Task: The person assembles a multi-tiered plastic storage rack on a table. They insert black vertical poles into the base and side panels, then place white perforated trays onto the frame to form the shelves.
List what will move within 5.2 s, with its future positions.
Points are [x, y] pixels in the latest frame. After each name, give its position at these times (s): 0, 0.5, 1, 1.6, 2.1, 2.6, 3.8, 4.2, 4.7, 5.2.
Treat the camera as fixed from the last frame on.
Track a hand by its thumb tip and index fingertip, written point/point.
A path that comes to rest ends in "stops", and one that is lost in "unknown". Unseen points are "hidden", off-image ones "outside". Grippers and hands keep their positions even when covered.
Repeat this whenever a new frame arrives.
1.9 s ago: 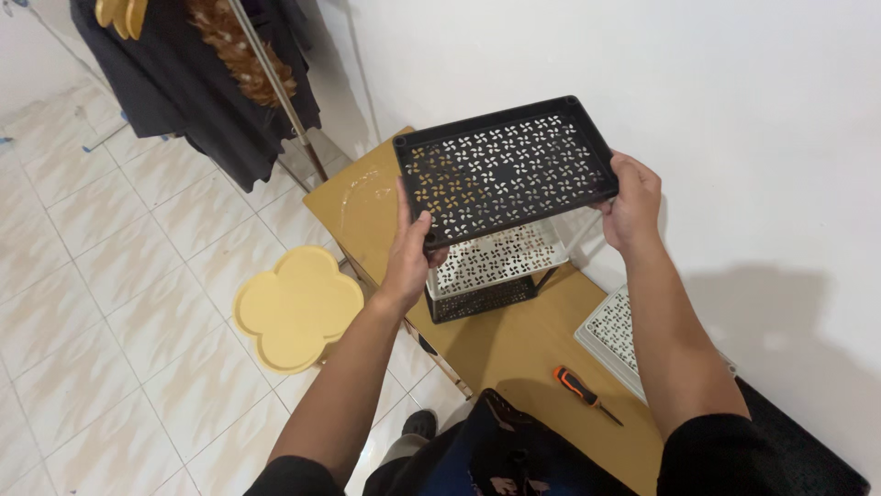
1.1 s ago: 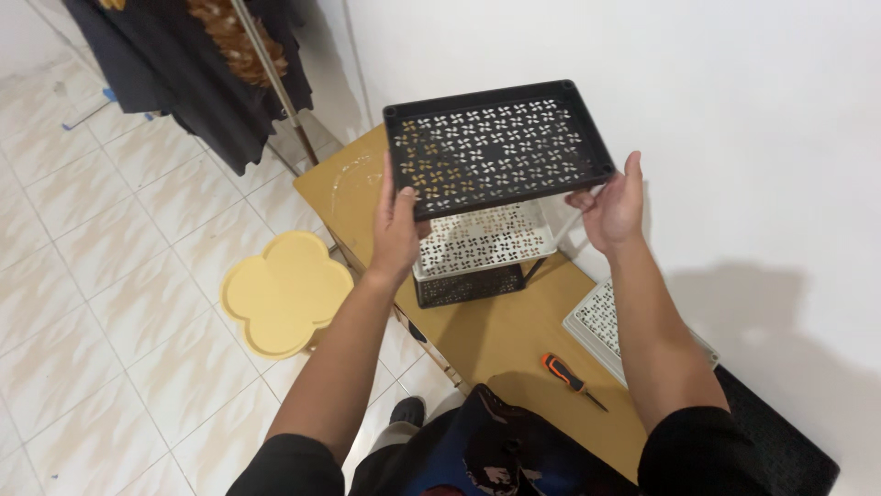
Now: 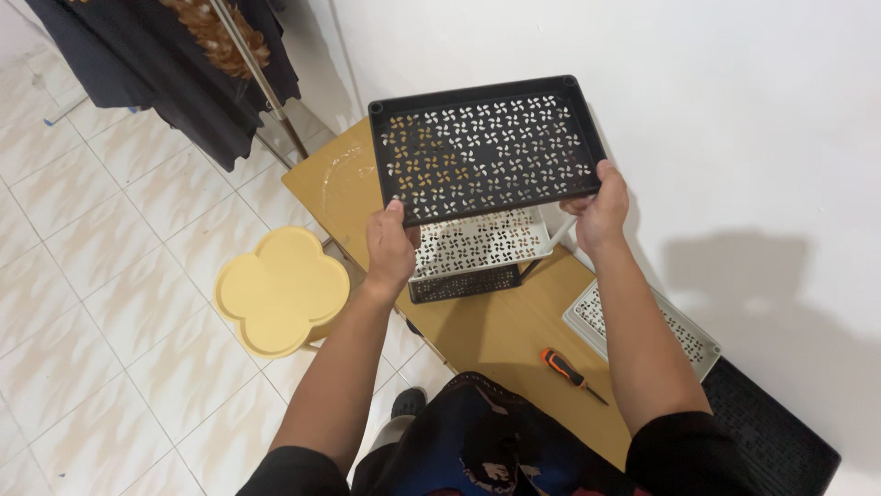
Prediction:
black and white three-tier rack: [479, 205] [479, 206] [480, 211] [474, 211] [468, 204] [501, 203] [510, 206] stops
left hand: [394, 202]/[408, 237] [389, 222]/[410, 248] [396, 223]/[414, 243] [396, 232]/[416, 257] [437, 263]/[449, 261] [447, 259]/[447, 251] [437, 237]/[481, 244] [456, 210]/[475, 250] [464, 217]/[471, 255] [466, 218]/[477, 254]
right hand: [605, 162]/[587, 174] [611, 163]/[589, 175] [609, 167]/[589, 180] [612, 158]/[578, 174] [508, 231]/[518, 200] [588, 191]/[569, 152] [482, 252]/[472, 225] [483, 254]/[474, 228] [489, 256]/[479, 233] [487, 259]/[478, 236]

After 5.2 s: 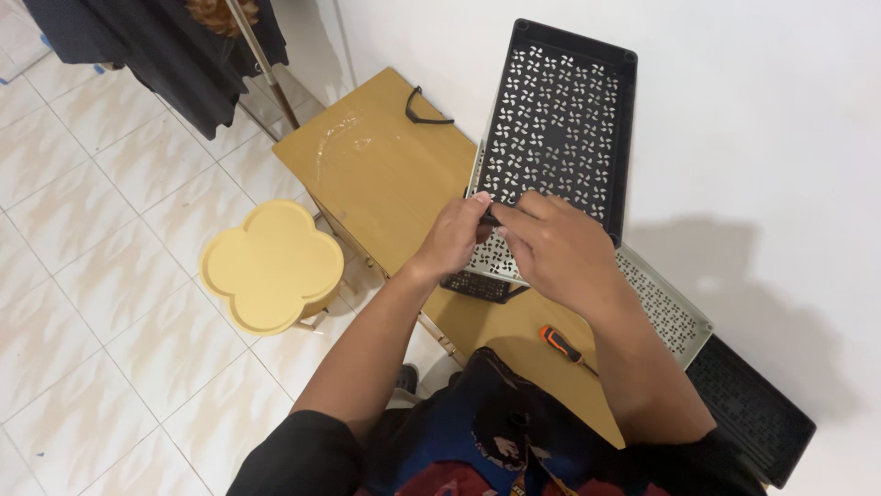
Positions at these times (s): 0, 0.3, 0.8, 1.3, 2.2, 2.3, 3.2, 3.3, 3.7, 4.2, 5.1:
black and white three-tier rack: [534, 176] [536, 177] [514, 164] [522, 173] [514, 178] [511, 179] [515, 175] [515, 175] [518, 173] [524, 176] [349, 235]
left hand: [481, 192]/[490, 230] [481, 200]/[485, 232] [522, 234]/[532, 226] [481, 216]/[484, 217] [407, 176]/[461, 182] [406, 175]/[462, 180] [431, 159]/[452, 185] [433, 159]/[451, 190] [434, 157]/[449, 188] [436, 164]/[457, 187] [507, 218]/[496, 211]
right hand: [505, 235]/[497, 210] [505, 237]/[494, 214] [541, 227]/[527, 216] [636, 206]/[633, 211] [463, 211]/[452, 172] [450, 192]/[434, 169] [455, 191]/[438, 171] [456, 188]/[438, 170] [453, 189]/[441, 167] [460, 190]/[445, 169] [538, 206]/[534, 178]

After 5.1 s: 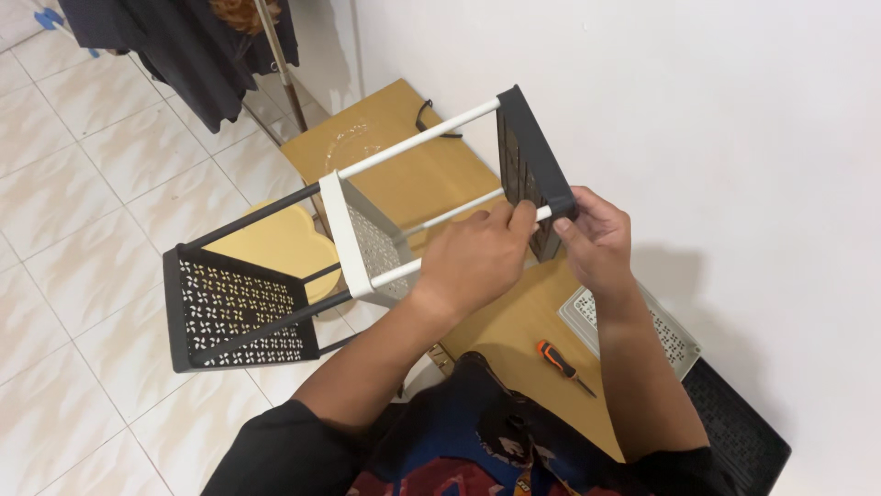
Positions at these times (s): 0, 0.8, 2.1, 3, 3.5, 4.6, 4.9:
black and white three-tier rack: [369, 237] [541, 205] [544, 218] [540, 243] [536, 257] [428, 197] [427, 193]
left hand: [528, 228]/[518, 221] [459, 218]/[464, 229] [556, 200]/[510, 124] [456, 212]/[444, 164] [434, 312]/[468, 293] [508, 302]/[483, 275] [501, 296]/[474, 268]
right hand: [553, 219]/[551, 191] [535, 229]/[536, 216] [603, 196]/[657, 156] [616, 253]/[679, 211] [653, 241]/[677, 200] [561, 366]/[572, 346] [563, 383]/[576, 360]

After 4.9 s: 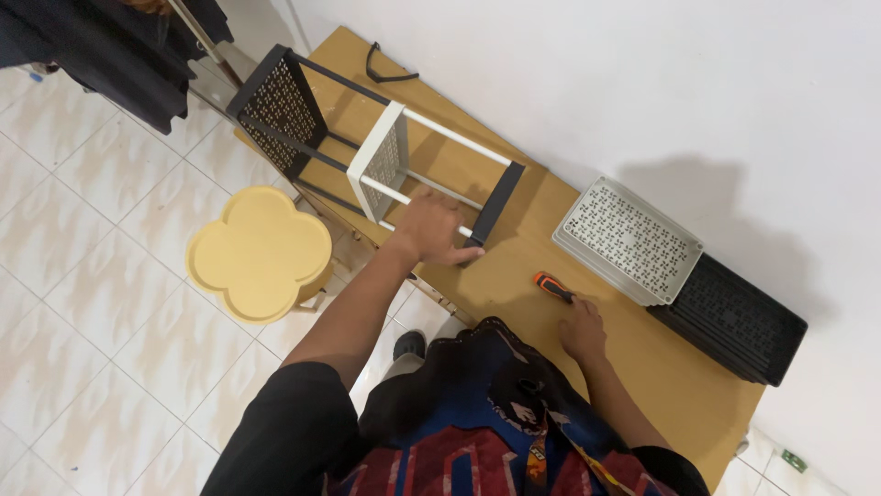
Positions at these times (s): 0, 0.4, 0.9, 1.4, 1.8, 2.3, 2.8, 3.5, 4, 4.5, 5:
black and white three-tier rack: [379, 163] [384, 158] [384, 158] [384, 158] [388, 161] [402, 153] [399, 152] stops
orange and black screwdriver: [559, 291] [559, 291] [562, 287] [542, 301] [539, 290] [555, 265] [542, 234] [514, 244] [507, 245] [505, 246] [520, 248]
left hand: [480, 255]/[448, 230] [474, 295]/[468, 253] [455, 299]/[450, 279] [495, 262]/[472, 220] [477, 261]/[467, 237] stops
right hand: [564, 320]/[574, 295] [545, 301]/[571, 272] [551, 274]/[553, 282] [522, 320]/[545, 299] [520, 328]/[528, 288] [510, 317]/[507, 283] [515, 300]/[504, 267] [521, 295]/[527, 285] [540, 282]/[539, 279] [540, 301]/[549, 282] [543, 299]/[539, 286]

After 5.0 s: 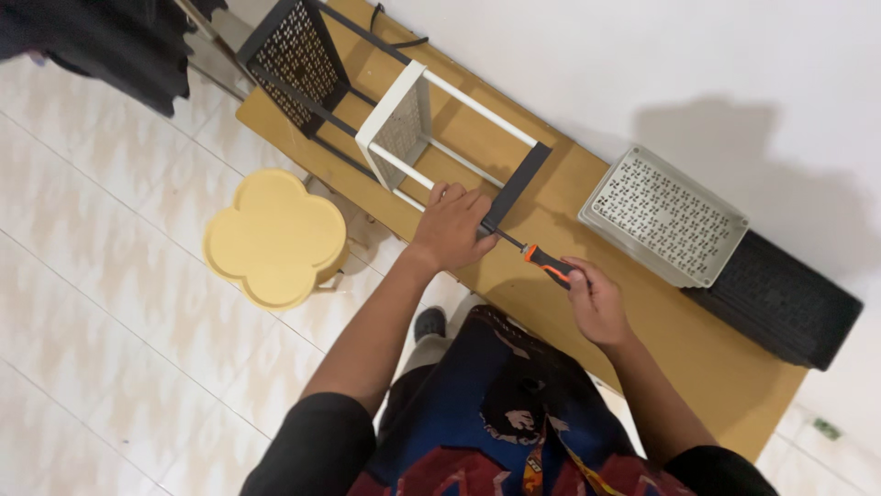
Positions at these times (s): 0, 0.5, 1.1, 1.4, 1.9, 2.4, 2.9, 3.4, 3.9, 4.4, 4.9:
right hand: [569, 274]/[564, 260] [553, 285]/[570, 265] [548, 292]/[561, 270] [552, 284]/[554, 264] [544, 288]/[558, 270] [543, 287]/[557, 261] [548, 280]/[543, 269] [541, 289]/[554, 269] [542, 287]/[558, 268] [539, 290]/[558, 264] [542, 281]/[548, 264]

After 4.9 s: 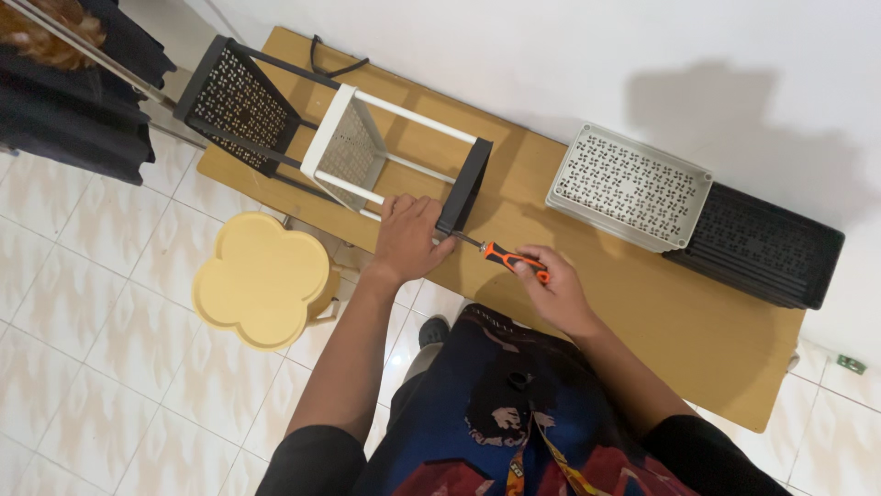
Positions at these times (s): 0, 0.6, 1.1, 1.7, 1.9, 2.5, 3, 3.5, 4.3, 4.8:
orange and black screwdriver: [501, 256] [497, 255] [500, 258] [499, 255] [500, 255] [497, 260] [494, 260] [492, 262] [517, 283] [567, 287]
right hand: [516, 270]/[520, 252] [515, 267]/[517, 254] [513, 270]/[513, 261] [515, 266]/[515, 259] [510, 270]/[522, 247] [504, 271]/[510, 257] [506, 268]/[504, 273] [501, 271]/[501, 271] [525, 297]/[523, 282] [576, 299]/[572, 287]

